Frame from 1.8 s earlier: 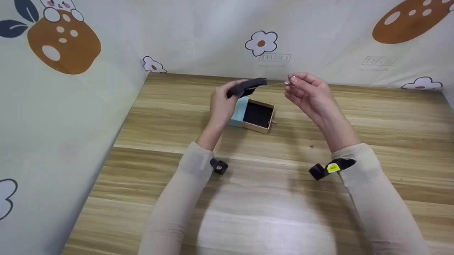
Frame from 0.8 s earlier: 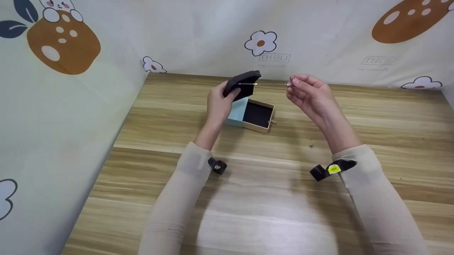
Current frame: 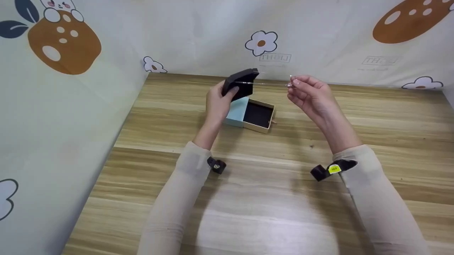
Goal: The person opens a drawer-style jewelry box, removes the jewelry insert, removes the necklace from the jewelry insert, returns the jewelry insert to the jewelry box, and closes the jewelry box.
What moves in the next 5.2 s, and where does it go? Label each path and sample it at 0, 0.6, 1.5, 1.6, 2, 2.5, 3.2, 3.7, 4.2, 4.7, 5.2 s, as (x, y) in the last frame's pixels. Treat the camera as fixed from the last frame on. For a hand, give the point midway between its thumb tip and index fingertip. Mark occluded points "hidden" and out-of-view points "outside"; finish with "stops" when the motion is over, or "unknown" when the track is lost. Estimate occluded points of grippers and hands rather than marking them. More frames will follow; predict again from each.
black foam jewelry insert: (240, 84) (239, 83) (236, 84) (236, 84) (233, 83) (230, 85) (222, 88) (220, 89) (217, 89) (217, 89) (212, 88)
silver chain necklace: (270, 84) (271, 84) (270, 85) (270, 85) (268, 85) (267, 86) (270, 87) (271, 86) (271, 85) (272, 85) (295, 103)
left hand: (235, 87) (234, 87) (230, 87) (230, 87) (226, 87) (221, 90) (214, 92) (212, 92) (209, 93) (209, 92) (204, 92)
right hand: (291, 82) (292, 83) (293, 84) (293, 84) (294, 84) (296, 84) (300, 84) (300, 84) (303, 84) (307, 84) (313, 83)

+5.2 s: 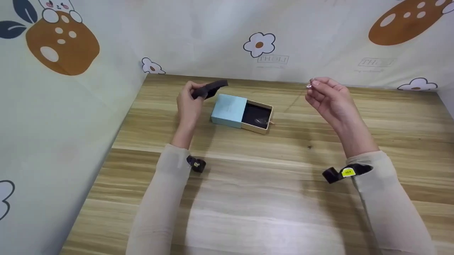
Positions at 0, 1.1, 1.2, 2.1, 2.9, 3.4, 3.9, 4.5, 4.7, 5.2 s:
black foam jewelry insert: (210, 89) (223, 84) (225, 83) (235, 83) stops
silver chain necklace: (293, 103) (318, 94) (323, 92) (340, 97) (344, 100) (345, 103) (349, 107) (350, 111) (350, 112) (350, 116)
left hand: (202, 93) (215, 86) (218, 85) (228, 84) stops
right hand: (310, 84) (341, 72) (342, 71) (355, 74) (363, 79) (365, 83) (369, 88) (370, 93) (370, 96) (368, 100)

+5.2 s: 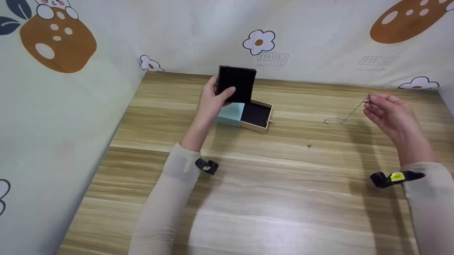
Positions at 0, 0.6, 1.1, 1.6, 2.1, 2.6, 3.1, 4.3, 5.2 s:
silver chain necklace: (350, 115) (351, 120) (353, 123) (349, 124) (348, 124) (346, 123) (345, 123) (346, 124) (338, 123)
right hand: (369, 99) (368, 105) (368, 110) (366, 115) (363, 119) (360, 125) (357, 129) stops

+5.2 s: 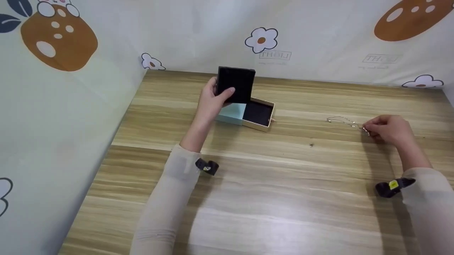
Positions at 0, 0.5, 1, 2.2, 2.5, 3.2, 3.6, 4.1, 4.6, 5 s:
black foam jewelry insert: (236, 85) (236, 84) (237, 85) (240, 89) (244, 90) (248, 93) (251, 94) (253, 96) (258, 98) (260, 100)
left hand: (228, 86) (228, 86) (228, 85) (230, 90) (233, 92) (238, 94) (241, 95) (242, 97) (247, 98) (249, 101)
right hand: (362, 130) (363, 126) (358, 123) (339, 119) (335, 119) (324, 116) (319, 115) (312, 114) (307, 111) (304, 113)

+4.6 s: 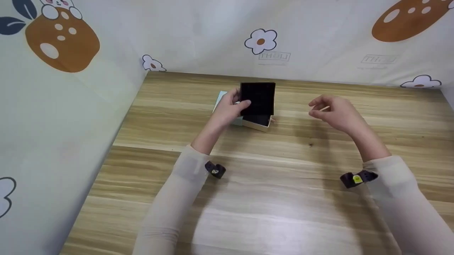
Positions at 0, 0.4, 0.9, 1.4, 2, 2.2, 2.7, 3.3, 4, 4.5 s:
black foam jewelry insert: (258, 98) (260, 100) (262, 102) (265, 104) (270, 106) (273, 108) stops
left hand: (246, 99) (249, 101) (251, 103) (253, 104) (259, 107) (261, 109) (264, 111) (264, 110) (260, 109) (254, 106)
right hand: (306, 111) (303, 113) (298, 112) (295, 111) (291, 111) (290, 111) stops

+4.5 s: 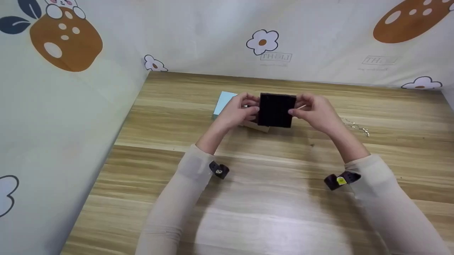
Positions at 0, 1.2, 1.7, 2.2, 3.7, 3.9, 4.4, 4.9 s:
black foam jewelry insert: (277, 110) (277, 111) (277, 111) (276, 112) (269, 109) (267, 110) (260, 111) (259, 112)
left hand: (256, 106) (248, 101) (244, 101) (238, 102) (233, 117) stops
right hand: (288, 111) (289, 112) (289, 112) (287, 112) (278, 106) (277, 104) (270, 109) (269, 113)

